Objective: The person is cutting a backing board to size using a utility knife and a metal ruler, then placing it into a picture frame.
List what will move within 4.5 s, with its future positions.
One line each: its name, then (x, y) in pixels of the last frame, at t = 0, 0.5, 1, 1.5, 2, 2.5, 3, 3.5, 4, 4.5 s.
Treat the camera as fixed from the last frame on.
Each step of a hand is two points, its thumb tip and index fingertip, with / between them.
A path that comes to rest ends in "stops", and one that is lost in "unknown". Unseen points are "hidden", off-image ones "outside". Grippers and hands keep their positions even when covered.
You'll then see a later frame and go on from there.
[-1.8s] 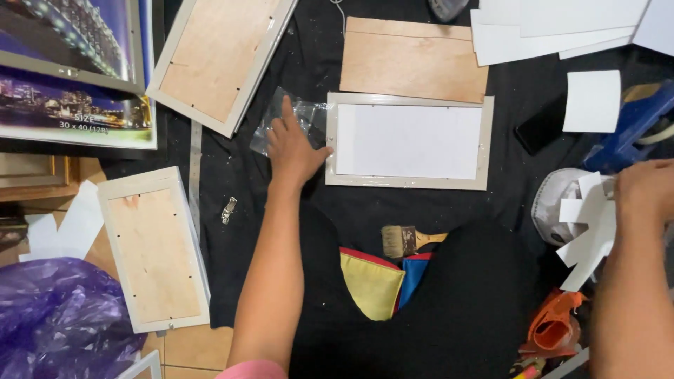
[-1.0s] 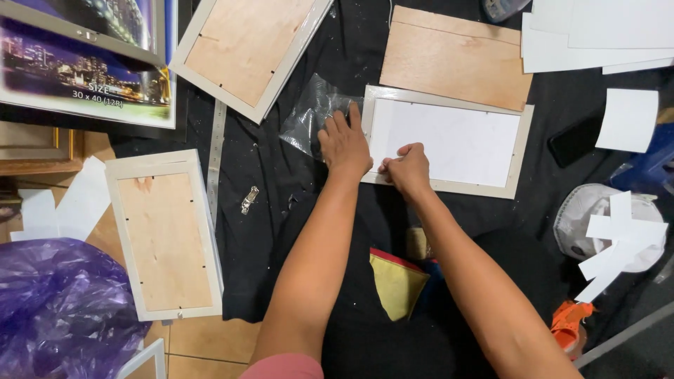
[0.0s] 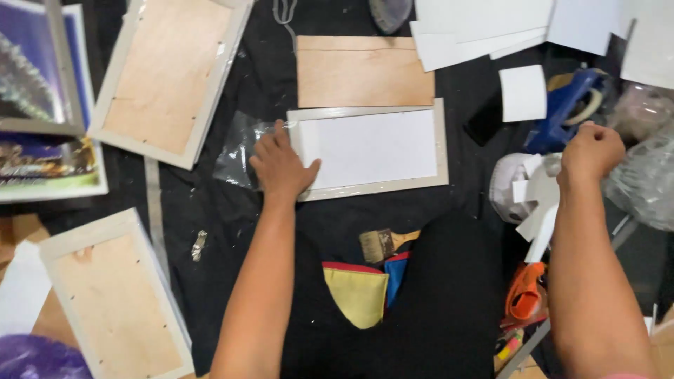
clear plastic sheet: (247, 152) (247, 152) (247, 152) (247, 152) (247, 152) (247, 152) (247, 152) (260, 145) (355, 146) (366, 147)
left hand: (317, 161)/(276, 123) (314, 152)/(277, 119) (313, 154)/(280, 121) (313, 160)/(302, 127) (309, 163)/(300, 132) (304, 162)/(305, 137) (301, 159)/(304, 135) (239, 154)/(228, 154) (386, 179)/(386, 169) (290, 136)/(274, 130)
right hand: (584, 123)/(578, 131) (582, 138)/(584, 147) (574, 147)/(578, 161) (570, 145)/(582, 154) (518, 124)/(516, 123) (319, 128)/(330, 121) (323, 127)/(332, 124) (363, 167)/(369, 167) (395, 152)/(387, 152) (436, 130)/(446, 137)

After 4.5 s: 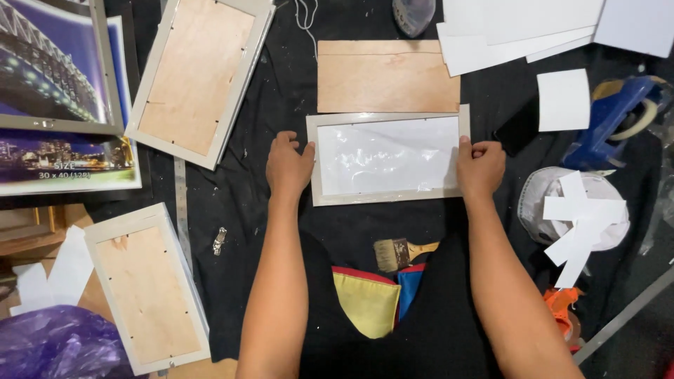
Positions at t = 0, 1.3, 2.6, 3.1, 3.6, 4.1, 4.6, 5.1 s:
plywood backing board: (389, 77) (395, 79) (355, 154) (360, 160) (358, 163) (354, 163) stops
left hand: (309, 146)/(294, 139) (351, 104)/(350, 104) (291, 179)/(289, 172) (305, 193)/(292, 189) (311, 195)/(287, 190) (312, 196)/(287, 191) (313, 187)/(287, 184) (310, 182)/(286, 180)
right hand: (463, 143)/(474, 151) (457, 137)/(472, 135) (450, 149)/(469, 143) stops

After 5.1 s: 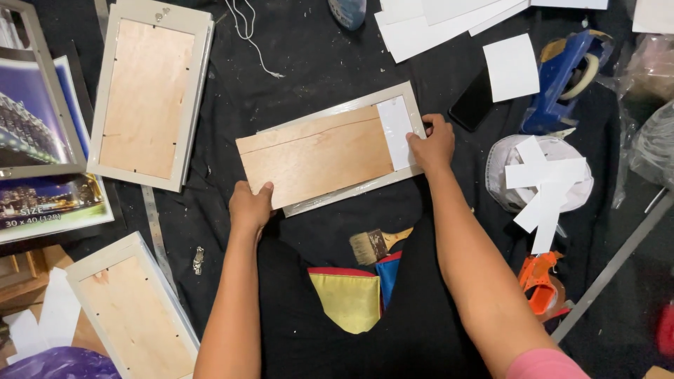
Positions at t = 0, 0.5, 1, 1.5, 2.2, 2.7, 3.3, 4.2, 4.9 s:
plywood backing board: (315, 157) (321, 157) (329, 156) (332, 155) (342, 152) stops
left hand: (271, 186)/(251, 188) (278, 186)/(253, 183) (286, 186)/(261, 178) (290, 184)/(266, 175) (297, 185)/(274, 168) (285, 190)/(269, 168) (308, 209)/(313, 161) (313, 207)/(315, 159) (314, 204)/(315, 162)
right hand: (410, 136)/(424, 122) (411, 138)/(422, 125) (411, 140)/(422, 127) (414, 143)/(424, 127) (417, 142)/(422, 127) (409, 150)/(423, 128) (411, 150)/(425, 128) (323, 202)/(321, 212) (331, 201)/(328, 220)

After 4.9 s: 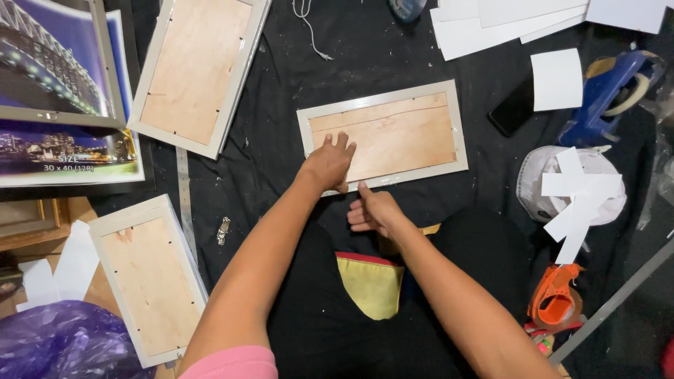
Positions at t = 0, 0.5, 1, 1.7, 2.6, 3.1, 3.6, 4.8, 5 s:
left hand: (343, 184)/(350, 143) (309, 152)/(294, 141) (309, 156)/(302, 164) (314, 156)/(299, 163) (312, 153)/(302, 163) (315, 151)/(299, 157) stops
right hand: (361, 183)/(354, 202) (426, 155)/(425, 146) (363, 180)/(366, 177) (359, 178)/(366, 173) (377, 120)/(373, 104) (424, 126)/(414, 105) (470, 145)/(460, 129) (430, 166)/(440, 159) (428, 167)/(437, 161)

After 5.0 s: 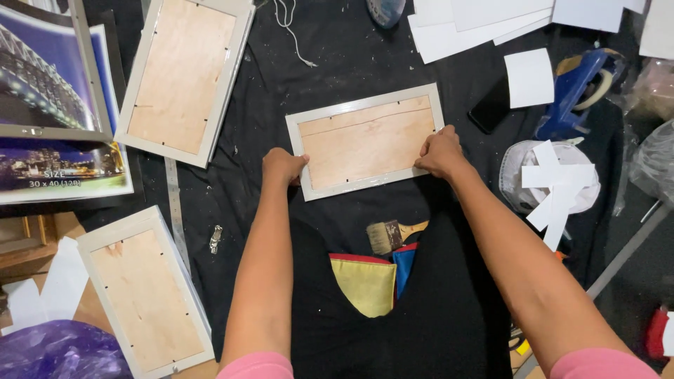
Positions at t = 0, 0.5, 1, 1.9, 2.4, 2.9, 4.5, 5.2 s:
red utility knife: hidden hidden (562, 322) (571, 312) (570, 255) (585, 323) (481, 166) (317, 139)
left hand: (305, 157)/(289, 163) (323, 156)/(297, 159) (314, 157)/(300, 166) (275, 167)/(266, 167) (246, 268)/(244, 252) (333, 169)/(315, 149) (285, 125)/(279, 133) (288, 121)/(284, 134)
right hand: (417, 165)/(425, 158) (502, 187)/(495, 183) (634, 330)/(628, 334) (549, 314)/(545, 305) (568, 258)/(574, 254) (573, 330)/(580, 323) (496, 162)/(502, 141) (318, 146)/(314, 129)

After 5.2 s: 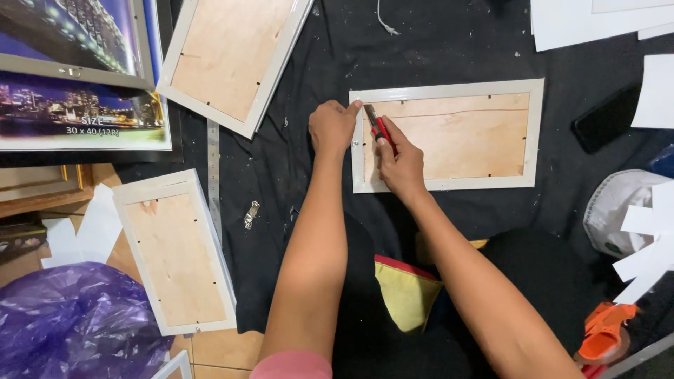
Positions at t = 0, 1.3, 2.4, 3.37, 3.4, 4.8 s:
light grey picture frame: (445, 136) (447, 137) (449, 134) (442, 129) (441, 129) (498, 96)
plywood backing board: (447, 137) (447, 137) (447, 137) (444, 134) (443, 133) (509, 98)
red utility knife: (380, 132) (388, 170) (387, 193) (547, 152) (545, 152) (651, 124)
left hand: (352, 103)/(343, 116) (359, 127)/(350, 130) (361, 122)/(350, 125) (371, 137)/(342, 138) (375, 140)/(345, 140) (373, 122)/(382, 127)
right hand: (382, 141)/(381, 119) (393, 178)/(390, 156) (395, 206)/(389, 185) (532, 168)/(549, 162) (532, 167)/(548, 161) (655, 107)/outside

